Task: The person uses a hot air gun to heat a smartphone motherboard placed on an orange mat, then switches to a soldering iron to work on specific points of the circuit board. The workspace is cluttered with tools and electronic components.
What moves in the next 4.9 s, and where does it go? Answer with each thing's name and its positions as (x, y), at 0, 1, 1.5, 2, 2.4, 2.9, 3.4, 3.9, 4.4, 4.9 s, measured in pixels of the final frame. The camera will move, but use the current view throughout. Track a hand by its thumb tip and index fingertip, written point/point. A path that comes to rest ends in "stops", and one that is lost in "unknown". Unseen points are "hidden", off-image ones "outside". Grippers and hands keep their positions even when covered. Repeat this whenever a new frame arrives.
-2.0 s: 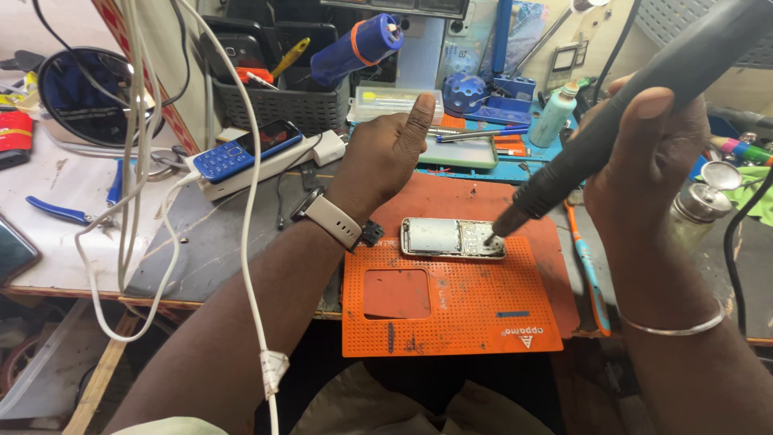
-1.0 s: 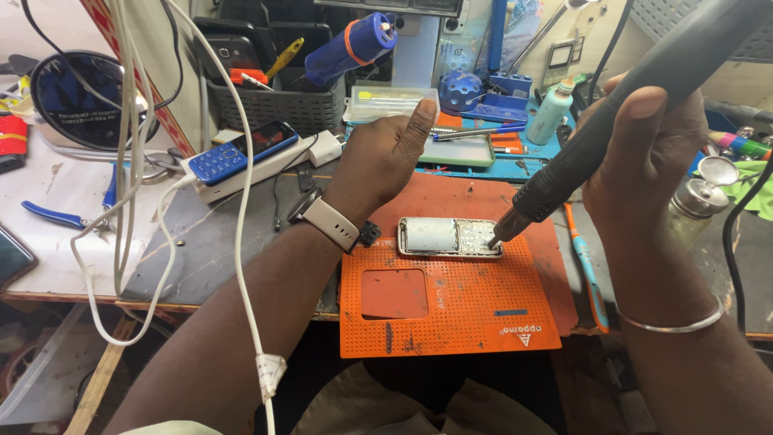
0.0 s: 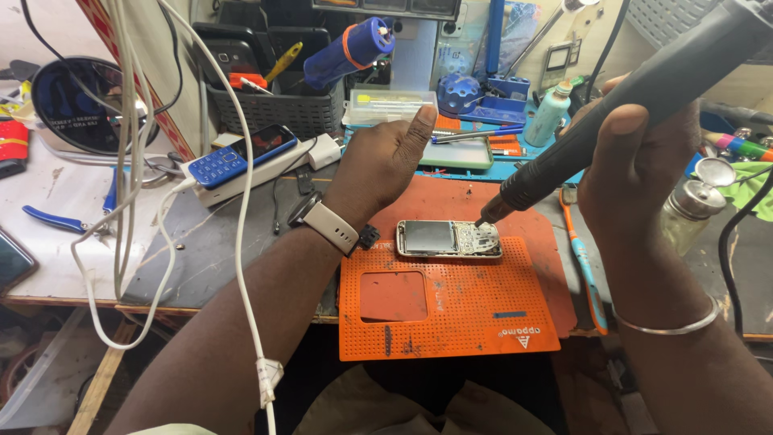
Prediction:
black hot air gun: (616, 111) (618, 116) (633, 105) (620, 111) (616, 114) (621, 112) (618, 118) (614, 122) (626, 127) (627, 126)
left hand: (430, 112)/(409, 165) (431, 116)/(408, 167) (429, 114)/(422, 152) (426, 115)/(402, 169) (429, 112)/(419, 158) (432, 116)/(413, 164) (430, 116)/(409, 165) (428, 118)/(418, 164) stops
right hand: (624, 127)/(616, 104) (642, 130)/(605, 109) (636, 118)/(619, 103) (639, 125)/(616, 104) (626, 126)/(617, 97) (625, 128)/(615, 101) (616, 125)/(613, 100) (620, 126)/(621, 90) (638, 124)/(620, 96) (644, 118)/(624, 90)

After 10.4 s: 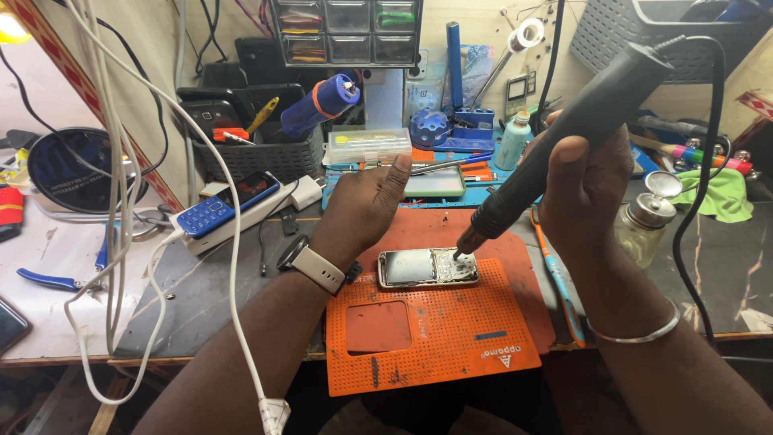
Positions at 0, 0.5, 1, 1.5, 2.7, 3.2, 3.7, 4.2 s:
black hot air gun: (563, 147) (582, 147) outside outside outside stops
left hand: (407, 160)/(395, 202) (400, 185)/(401, 181) (410, 163)/(404, 201) (405, 165)/(400, 203) (410, 163)/(404, 203) (412, 165)/(403, 202) (418, 169)/(408, 201) (419, 172)/(407, 203)
right hand: (569, 150)/(557, 132) (599, 135)/(585, 113) outside outside (706, 219)/(739, 185) (742, 257)/(771, 224) (561, 266)/(564, 263) (559, 268)/(572, 260)

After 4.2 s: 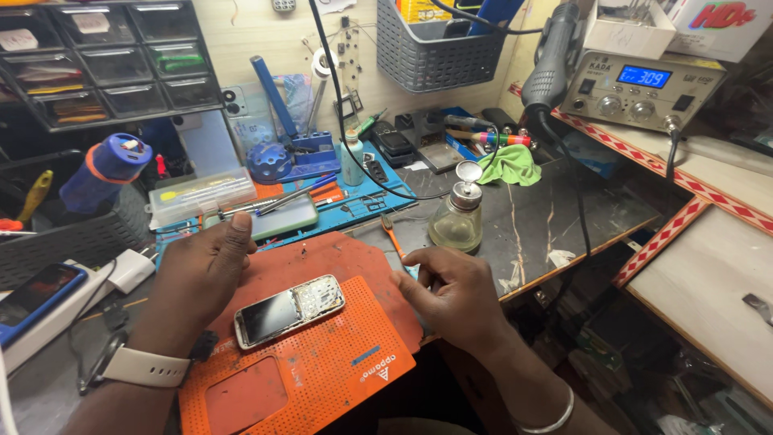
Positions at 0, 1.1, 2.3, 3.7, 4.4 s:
black hot air gun: (548, 63) (562, 52) hidden hidden hidden
blue soldering iron with orange band: (105, 173) (105, 173) (105, 173) (320, 223) (301, 211)
left hand: (241, 221)/(246, 253) (248, 223)/(252, 254) (144, 193)/(63, 159) (121, 231)/(197, 259) (264, 262)/(237, 259)
right hand: (397, 276)/(407, 264) (528, 123)/(566, 65) (389, 260)/(405, 260) (312, 210)/(289, 172) (272, 234)/(267, 192)

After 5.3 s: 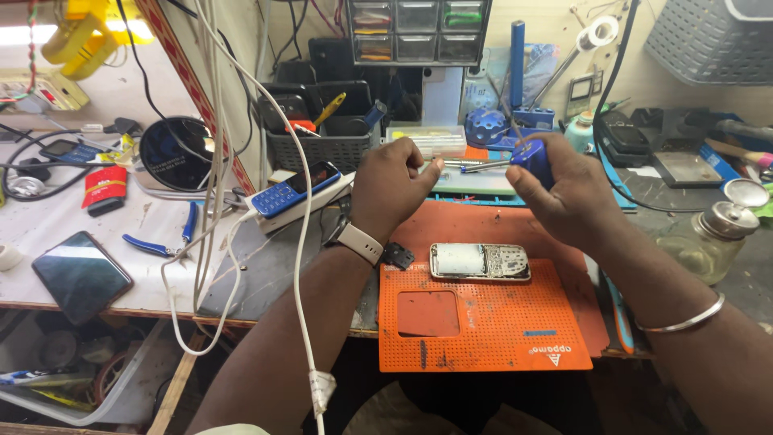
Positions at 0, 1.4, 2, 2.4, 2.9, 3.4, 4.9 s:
blue soldering iron with orange band: (531, 162) (605, 160) (606, 138) (610, 136) (582, 166) (563, 189) (609, 147)
left hand: (441, 165)/(416, 170) (463, 154)/(470, 165) (466, 175)/(462, 180) (459, 182)/(460, 179) (441, 182)/(440, 182) (437, 178)/(438, 183) (459, 193)/(460, 188)
right hand: (511, 171)/(525, 148) (534, 176)/(531, 134) (556, 149)/(550, 142) (561, 147)/(556, 143) (520, 184)/(529, 159) (504, 210)/(510, 167) (551, 154)/(555, 154)

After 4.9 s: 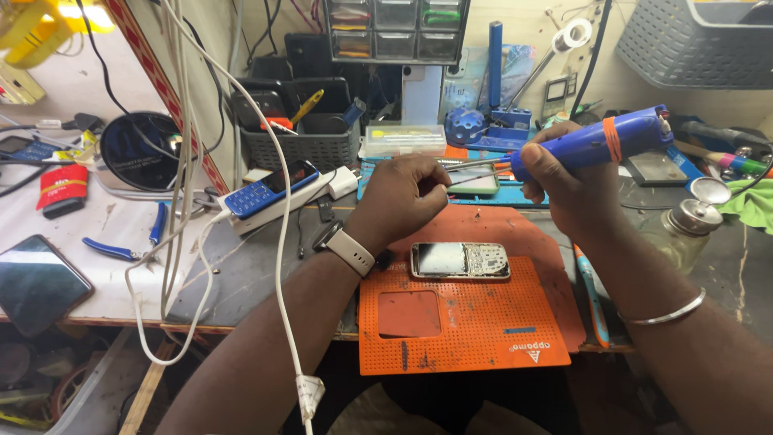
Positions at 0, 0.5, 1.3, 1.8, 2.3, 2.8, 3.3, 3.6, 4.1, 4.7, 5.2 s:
blue soldering iron with orange band: (586, 145) (577, 148) (566, 150) (596, 145) (583, 150) (558, 165) (553, 166) (562, 160) stops
left hand: (441, 189)/(442, 184) (443, 194)/(442, 190) (440, 200)/(438, 194) (418, 162)/(411, 169) (446, 187)/(442, 179) (437, 203)/(437, 196) (436, 204)/(434, 200) (437, 192)/(434, 192) (437, 193)/(432, 191) (456, 208)/(449, 199) (453, 211)/(452, 206)
right hand: (531, 151)/(535, 151) (515, 160)/(526, 156) (504, 169)/(516, 167) (530, 153)/(538, 152) (516, 161)/(529, 155) (493, 181)/(509, 167) (490, 187)/(508, 171) (499, 181)/(515, 168) (501, 173)/(519, 163) (503, 174)/(517, 165) (503, 176)/(516, 170)

